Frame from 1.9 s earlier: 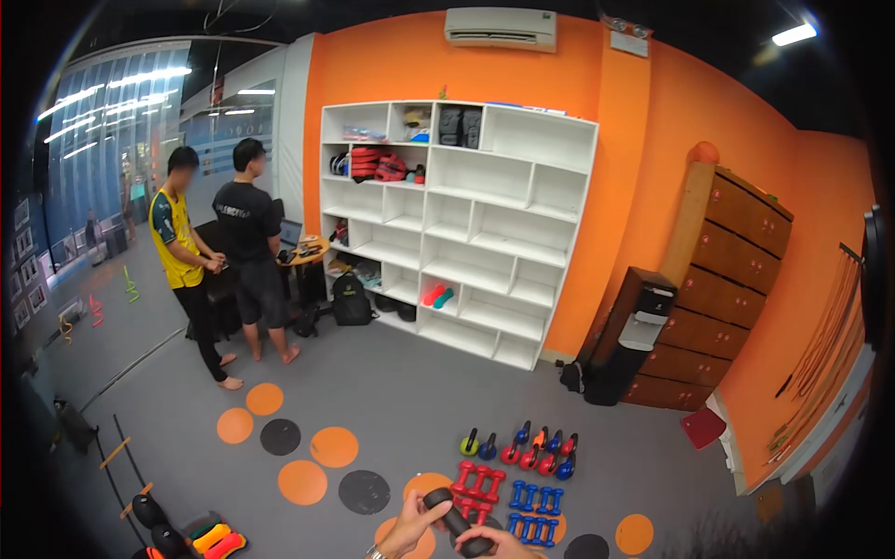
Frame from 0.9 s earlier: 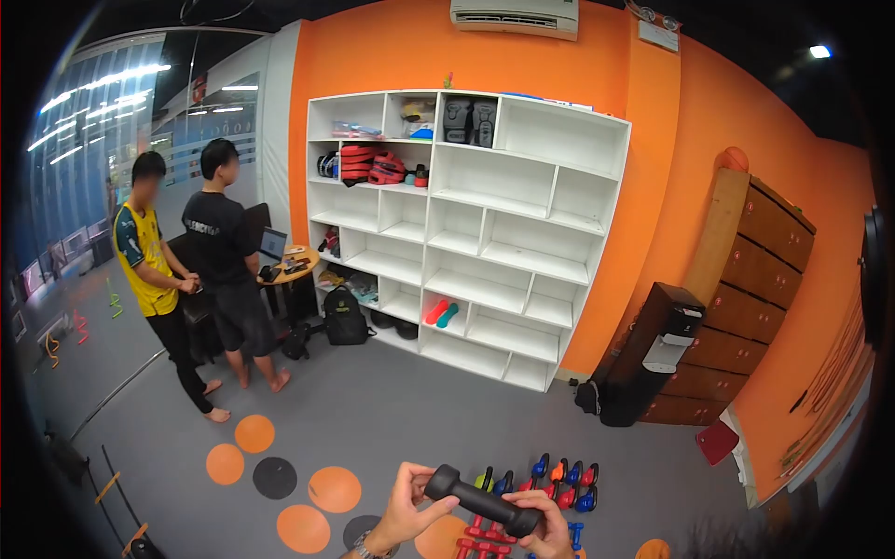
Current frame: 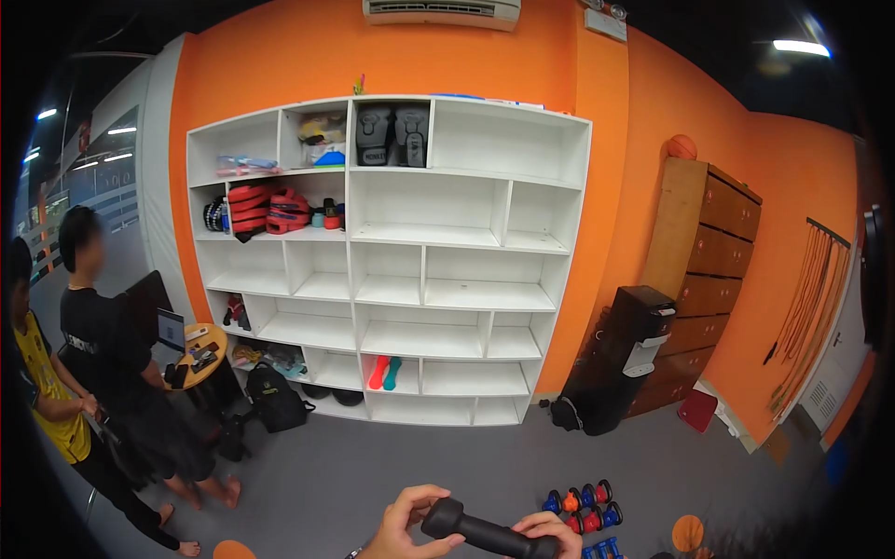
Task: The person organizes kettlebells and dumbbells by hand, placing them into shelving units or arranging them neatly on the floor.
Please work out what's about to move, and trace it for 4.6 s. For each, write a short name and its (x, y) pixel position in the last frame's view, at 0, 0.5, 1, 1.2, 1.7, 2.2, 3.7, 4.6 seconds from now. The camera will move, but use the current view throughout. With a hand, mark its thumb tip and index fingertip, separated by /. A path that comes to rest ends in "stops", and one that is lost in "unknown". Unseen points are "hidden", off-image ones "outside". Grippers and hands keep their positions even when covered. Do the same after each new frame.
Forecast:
black dumbbell: (488, 535) (512, 386) (496, 310) (481, 279) (475, 236) (508, 214) (472, 160) (452, 161)
left hand: (465, 539)/(444, 488) (495, 383)/(482, 344) (483, 308)/(476, 278) (469, 278)/(464, 251) (466, 240)/(465, 214) (498, 206)/(497, 182) (464, 161)/(468, 159) (448, 152)/(454, 144)
right hand: outside/(522, 529) (550, 412)/(531, 394) (529, 331)/(519, 317) (512, 311)/(512, 287) (505, 259)/(498, 249) (520, 236)/(517, 226) (469, 160)/(473, 159) (452, 167)/(453, 159)

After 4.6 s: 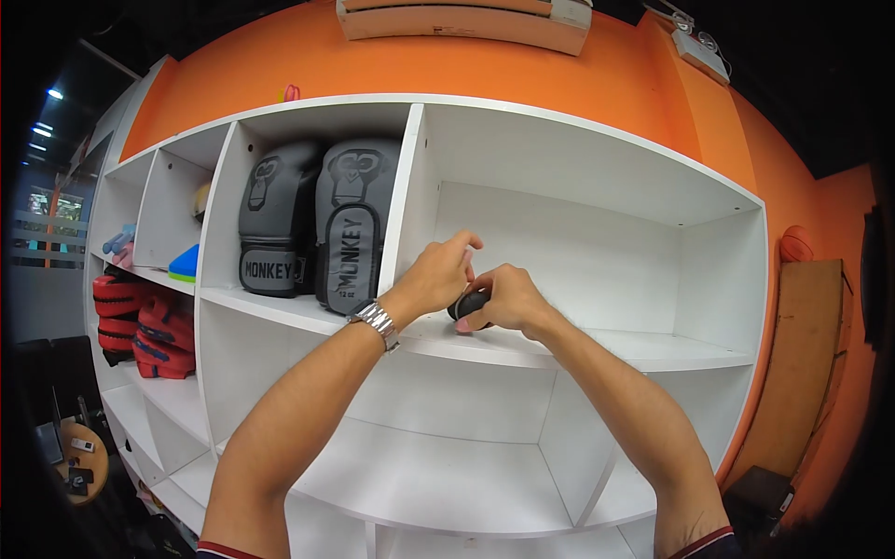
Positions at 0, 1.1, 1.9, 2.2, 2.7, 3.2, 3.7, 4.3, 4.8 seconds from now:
black dumbbell: (468, 306) (457, 310) (471, 295) (476, 288) (431, 304) (431, 304) (431, 304) (431, 304) hidden
left hand: (458, 275)/(476, 252) (440, 309)/(436, 299) (440, 307)/(448, 296) (454, 289)/(465, 282) (467, 387)/(480, 347) (450, 379)/(476, 346) (444, 375)/(476, 344) outside unknown
right hand: (465, 326)/(471, 300) (461, 318)/(451, 321) (476, 325)/(471, 314) (482, 301)/(478, 300) (505, 386)/(513, 372) (506, 394)/(508, 355) (579, 459)/(571, 410) unknown

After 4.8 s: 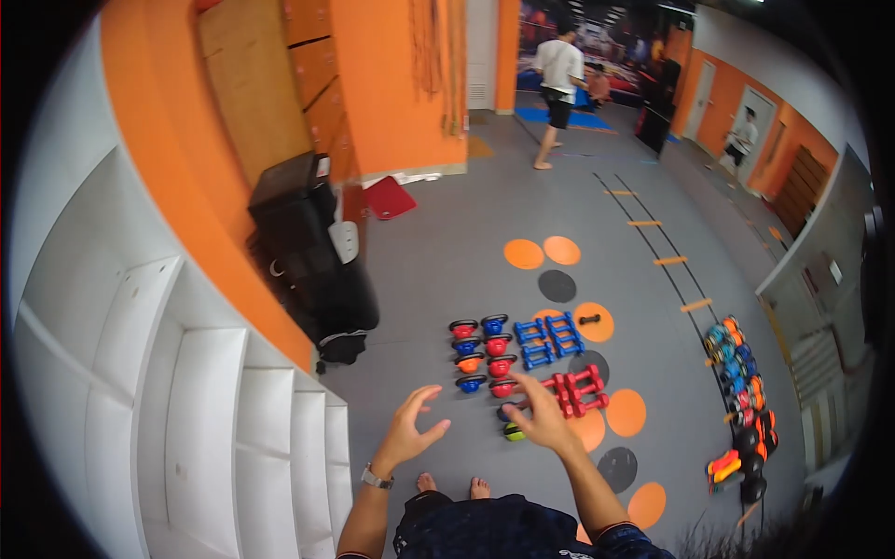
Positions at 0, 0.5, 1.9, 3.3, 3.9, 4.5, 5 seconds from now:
left hand: (448, 425)/(439, 389) (465, 447)/(469, 411) (671, 439)/(673, 415) (727, 329)/(714, 308) (688, 257)/(666, 251) (659, 239)/(641, 245) (663, 233)/(649, 246)
right hand: (507, 410)/(513, 374) (533, 468)/(561, 442) (692, 463)/(713, 450) (751, 328)/(755, 316) (706, 259)/(703, 245) (667, 235)/(655, 222) (650, 224)/(637, 218)

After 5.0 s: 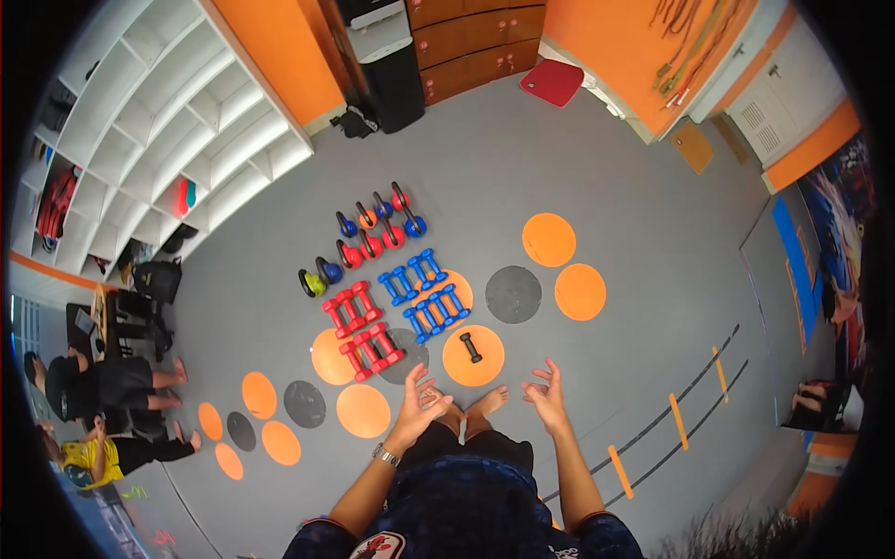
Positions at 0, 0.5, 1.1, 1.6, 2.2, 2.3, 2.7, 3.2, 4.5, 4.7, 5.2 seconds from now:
black dumbbell: (471, 348) (471, 348) (469, 345) (463, 356) (454, 378) (445, 377) (380, 414) (261, 471) (107, 464) (84, 414) (61, 330)
left hand: (449, 400)/(421, 364) (460, 374)/(442, 361) (467, 348)/(465, 346) (468, 355)/(463, 353) (459, 384)/(451, 377) (444, 382)/(444, 377) (359, 407)/(356, 380) (250, 505)/(202, 478) (112, 479)/(88, 468) (89, 431)/(67, 420) (57, 370)/(50, 345)
right hand: (526, 387)/(547, 360) (483, 376)/(494, 360) (469, 356)/(475, 345) (466, 366)/(468, 355) (447, 400)/(461, 376) (438, 404)/(455, 376) (392, 435)/(393, 400) (299, 487)/(271, 427) (113, 469)/(93, 445) (90, 419)/(73, 393) (70, 330)/(57, 303)

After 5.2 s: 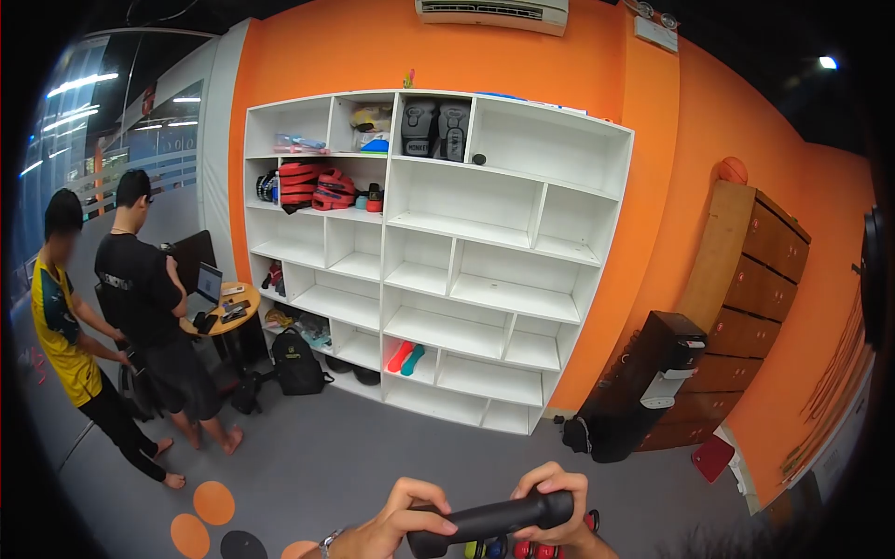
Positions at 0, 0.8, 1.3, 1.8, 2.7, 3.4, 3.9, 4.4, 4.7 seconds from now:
black dumbbell: (492, 521) (448, 314) (500, 245) (499, 221) (495, 160) (500, 158) (501, 159) (499, 162) (493, 162)
left hand: outside/(449, 525) (416, 322)/(418, 300) (479, 262)/(481, 239) (492, 228)/(488, 210) (499, 161)/(495, 152) (509, 160)/(499, 152) (507, 159)/(500, 152) (499, 161)/(501, 156) (493, 160)/(496, 157)
right hand: (502, 533)/(541, 485) (457, 333)/(478, 295) (503, 251)/(521, 224) (505, 226)/(511, 204) (501, 167)/(499, 156) stops

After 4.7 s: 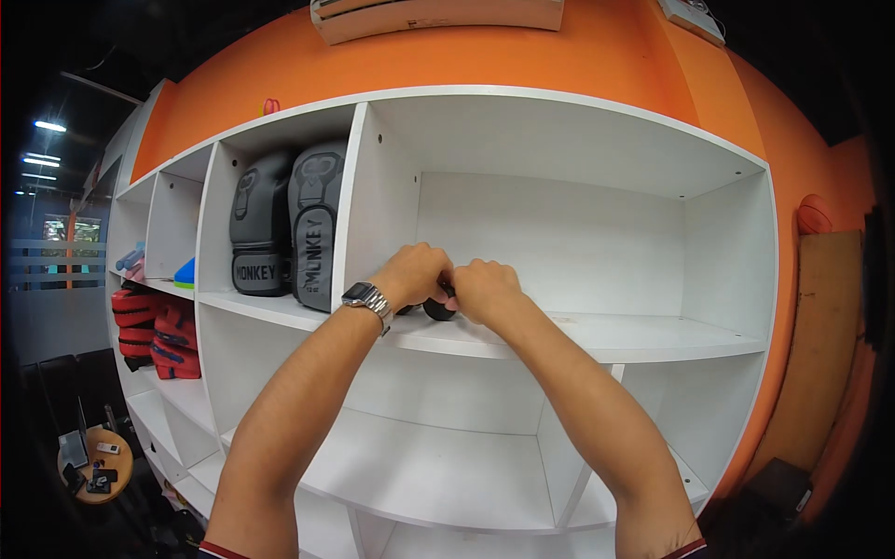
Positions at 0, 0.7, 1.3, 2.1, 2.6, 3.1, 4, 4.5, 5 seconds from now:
left hand: (438, 296)/(447, 284) (429, 293)/(427, 283) (429, 303)/(425, 291) (430, 268)/(431, 262) (486, 493)/(496, 488) outside unknown
right hand: (454, 304)/(461, 293) (447, 294)/(448, 289) (446, 306)/(465, 304) (567, 388)/(563, 372) (666, 535)/(668, 523) outside unknown

